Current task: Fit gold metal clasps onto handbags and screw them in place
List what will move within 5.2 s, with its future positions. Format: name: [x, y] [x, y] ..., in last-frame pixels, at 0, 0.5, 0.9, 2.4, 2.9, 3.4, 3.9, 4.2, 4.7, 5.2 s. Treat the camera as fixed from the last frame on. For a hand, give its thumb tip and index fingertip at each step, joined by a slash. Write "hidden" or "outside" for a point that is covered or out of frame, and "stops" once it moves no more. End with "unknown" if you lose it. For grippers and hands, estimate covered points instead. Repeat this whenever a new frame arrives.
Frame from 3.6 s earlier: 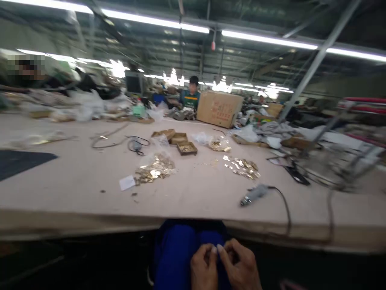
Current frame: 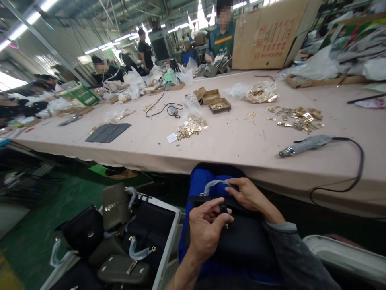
black handbag: [232, 234] [225, 230] [231, 219] hidden hidden [235, 210] [235, 224] [227, 228] [226, 231] [227, 232]
gold clasp plate: hidden hidden hidden hidden hidden [263, 138] [237, 173] [226, 202] [226, 210] [225, 208]
left hand: [231, 214]/[225, 199] [180, 187]/[177, 181] [223, 203]/[223, 206] unknown
right hand: [226, 187]/[226, 192] [225, 190]/[225, 195] [230, 188]/[228, 193] [279, 122]/[282, 123] [286, 117]/[279, 117] [264, 138]/[259, 138] [238, 171]/[237, 170] [226, 199]/[224, 200] [223, 202]/[224, 205] [227, 204]/[230, 214]

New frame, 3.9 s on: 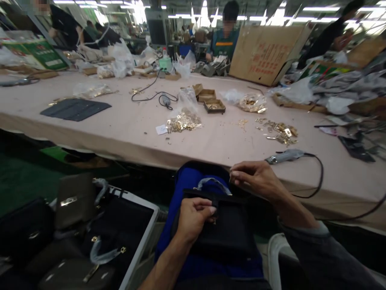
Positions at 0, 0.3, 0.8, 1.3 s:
black handbag: [222, 227] [215, 232] [214, 234] [213, 236]
gold clasp plate: [230, 176] [217, 205] [214, 213] [213, 211]
right hand: [232, 175]/[230, 174] [218, 202]/[215, 202] [214, 205]/[213, 207] [216, 207]/[217, 217]

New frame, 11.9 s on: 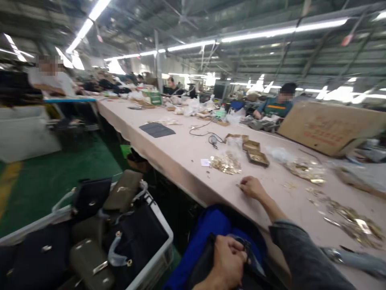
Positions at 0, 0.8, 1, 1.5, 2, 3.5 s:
black handbag: [241, 274] outside outside outside outside outside
gold clasp plate: hidden hidden [247, 248] [255, 251] stops
small gold clasp backing piece: hidden [243, 188] [256, 207] [258, 246] [253, 248] [253, 248]
left hand: [247, 247]/[240, 244] [248, 254]/[246, 252] [247, 252]/[248, 251] [254, 253]/[262, 257] [256, 253]/[263, 262] [252, 254]/[259, 252]

